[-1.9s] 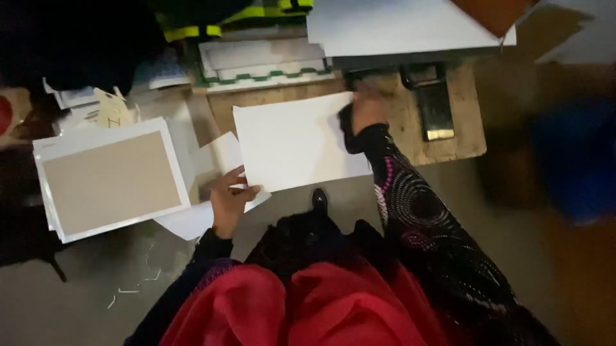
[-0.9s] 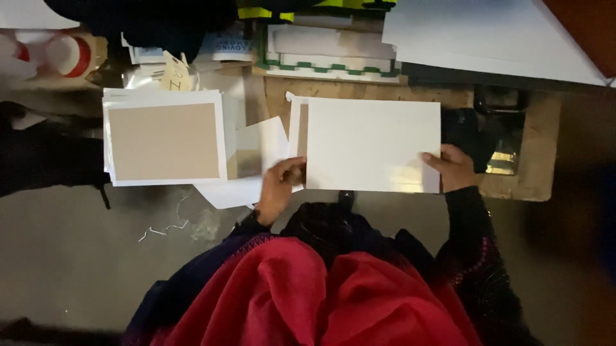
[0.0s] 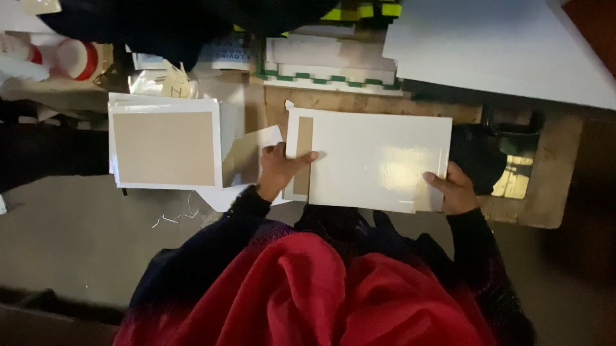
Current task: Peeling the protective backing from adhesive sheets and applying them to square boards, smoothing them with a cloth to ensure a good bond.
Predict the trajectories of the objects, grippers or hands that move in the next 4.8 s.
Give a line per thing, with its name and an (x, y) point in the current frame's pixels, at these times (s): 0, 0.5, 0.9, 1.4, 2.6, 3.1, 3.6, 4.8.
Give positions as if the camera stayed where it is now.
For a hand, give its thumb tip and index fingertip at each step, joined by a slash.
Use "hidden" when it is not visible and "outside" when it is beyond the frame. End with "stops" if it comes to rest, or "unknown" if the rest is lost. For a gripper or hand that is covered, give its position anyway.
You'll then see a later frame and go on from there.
glossy white covered board: (380, 161) (380, 162) (407, 162) hidden hidden hidden hidden hidden
stack of white-edged brown boards: (302, 154) (298, 159) (219, 150) (337, 157) (358, 151) (349, 157) (349, 157) (341, 156)
left hand: (318, 153)/(287, 152) (311, 154)/(298, 146) (172, 175)/(142, 149) (266, 157)/(264, 144) (301, 173)/(275, 129) (314, 150)/(286, 138) (287, 158)/(265, 130) outside
right hand: (428, 174)/(434, 167) (432, 175)/(436, 166) (455, 189)/(457, 161) (427, 149)/(427, 147) (392, 168)/(397, 156) (372, 156)/(418, 144) (380, 161)/(411, 155) (69, 215)/(37, 205)

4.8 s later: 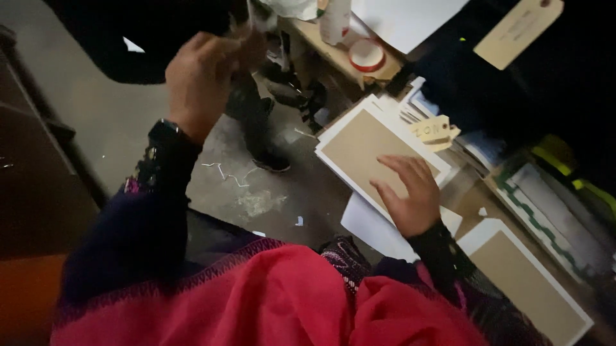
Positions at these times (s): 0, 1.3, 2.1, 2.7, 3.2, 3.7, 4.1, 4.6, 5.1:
glossy white adhesive sheet: (256, 17) (415, 228) (515, 300) (521, 301) (522, 301) (522, 300) (506, 294) (512, 295) (513, 294)
left hand: (226, 55)/(235, 45) (368, 184)/(370, 167) (499, 231)/(492, 232) (507, 231)/(504, 232) (506, 231)/(502, 222) (504, 230)/(491, 213) (491, 227)/(473, 210) (500, 231)/(484, 212) (503, 232)/(487, 214)
right hand: (373, 181)/(379, 163) (515, 257)/(515, 255) (577, 333)/(585, 339) (577, 327)/(584, 342) (574, 325)/(588, 342) (574, 324)/(598, 345) (580, 328)/outside (586, 329)/outside (586, 325)/outside

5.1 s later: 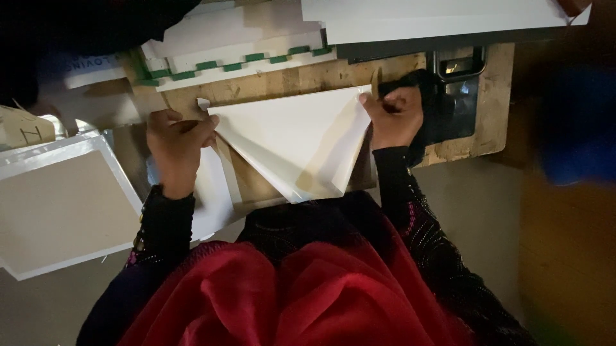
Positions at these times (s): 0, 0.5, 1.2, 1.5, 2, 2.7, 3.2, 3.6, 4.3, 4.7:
glossy white adhesive sheet: (298, 140) (298, 141) (297, 146) (299, 148) (296, 149) (296, 149) (296, 149) (296, 149) (293, 151) (377, 138)
left hand: (215, 116)/(187, 115) (213, 116)/(180, 114) (225, 180)/(213, 114) (229, 207)/(199, 119) (274, 158)/(250, 120) (250, 196)/(200, 164) (233, 213)/(194, 184) (225, 212)/(195, 181) (198, 194)/(197, 160) (249, 152)/(237, 115)
right hand: (362, 94)/(388, 99) (362, 91)/(388, 100) (365, 187)/(369, 106) (374, 196)/(374, 105) (276, 153)/(305, 101) (362, 165)/(394, 139) (229, 212)/(209, 180) (229, 188)/(207, 167) (256, 119)/(247, 88) (313, 125)/(341, 79)

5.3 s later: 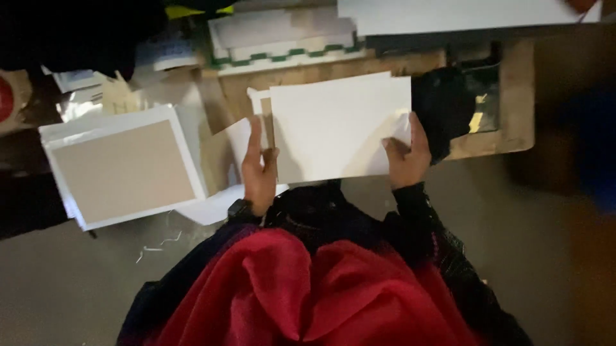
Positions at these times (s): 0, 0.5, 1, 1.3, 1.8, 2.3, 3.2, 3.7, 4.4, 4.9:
black cloth: (443, 110) (429, 99) (306, 112) (405, 111) (387, 115) (348, 137) (386, 177) (330, 134) (294, 119) (287, 135)
glossy white adhesive sheet: (341, 131) (323, 128) stops
left hand: (276, 149)/(254, 120) (270, 149)/(251, 117) (288, 132)/(282, 101) (285, 130)/(276, 99) (290, 126)/(281, 93) (285, 126)/(277, 95) (284, 126)/(276, 95) (270, 167)/(247, 141) (274, 169)/(249, 145) (270, 172)/(245, 148)
right hand: (382, 141)/(410, 118) (420, 117)/(429, 95) (300, 133)/(278, 105) (406, 117)/(407, 98) (380, 111)/(373, 85) (337, 147)/(336, 129) (403, 169)/(404, 154) (362, 123)/(374, 98) (291, 120)/(276, 99) (280, 133)/(260, 114)

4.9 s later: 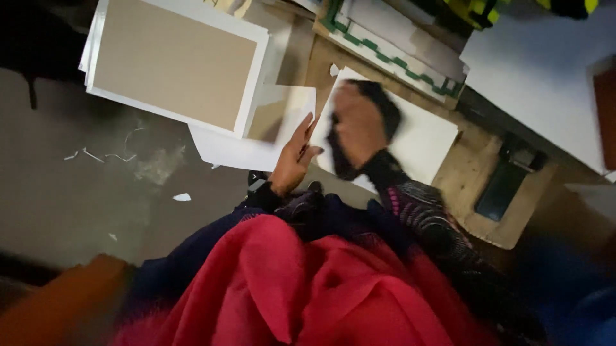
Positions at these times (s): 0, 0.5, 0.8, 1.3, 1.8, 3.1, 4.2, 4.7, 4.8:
black cloth: (364, 125) (346, 156) (364, 167) (346, 169) (363, 158) (481, 190) stops
stack of white-edged brown boards: (383, 138) (383, 138) (383, 138) (383, 138) (383, 138) (392, 150) (367, 132) (358, 135) (358, 144)
glossy white adhesive sheet: (385, 136) (385, 136) (385, 136) (385, 136) (385, 136) (396, 150) (406, 160) (396, 160) (413, 169)
left hand: (318, 148)/(311, 114) (308, 146)/(307, 118) (307, 147)/(310, 121) (312, 148)/(315, 122) (328, 149)/(323, 117) (320, 143)/(332, 129) (389, 129)/(345, 112) (356, 133)/(324, 116) (345, 136)/(314, 118)
right hand: (337, 120)/(334, 92) (314, 175)/(308, 140) (342, 187)/(329, 161) (328, 190)/(310, 164) (344, 158)/(342, 129) (432, 174)/(450, 167) (440, 178)/(441, 179) (450, 188)/(450, 188) (465, 206)/(466, 206)

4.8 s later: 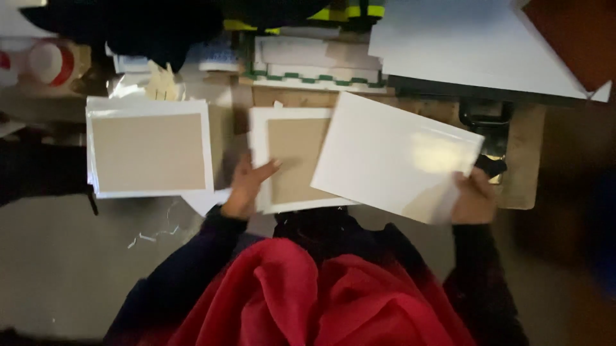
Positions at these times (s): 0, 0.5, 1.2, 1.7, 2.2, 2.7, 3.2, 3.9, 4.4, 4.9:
stack of white-edged brown boards: (303, 160) (272, 153) (349, 143) (363, 161) (345, 146) (345, 146) (325, 154) stops
left hand: (281, 159)/(263, 151) (198, 177)/(208, 166) (286, 163)/(258, 123) (309, 180)/(288, 142) (312, 147)/(281, 136) (295, 151)/(276, 129) (171, 203)/(162, 183) (51, 240)/(38, 238) (46, 214)/(41, 206) (52, 197)/(46, 189)
right hand: (461, 177)/(464, 176) (426, 162)/(436, 150) (388, 178)/(411, 137) (385, 178)/(403, 156) (365, 144)/(395, 142) (376, 143)/(411, 123) (326, 164)/(330, 164) (231, 194)/(244, 189) (236, 196)/(247, 194) (232, 178)/(230, 179)

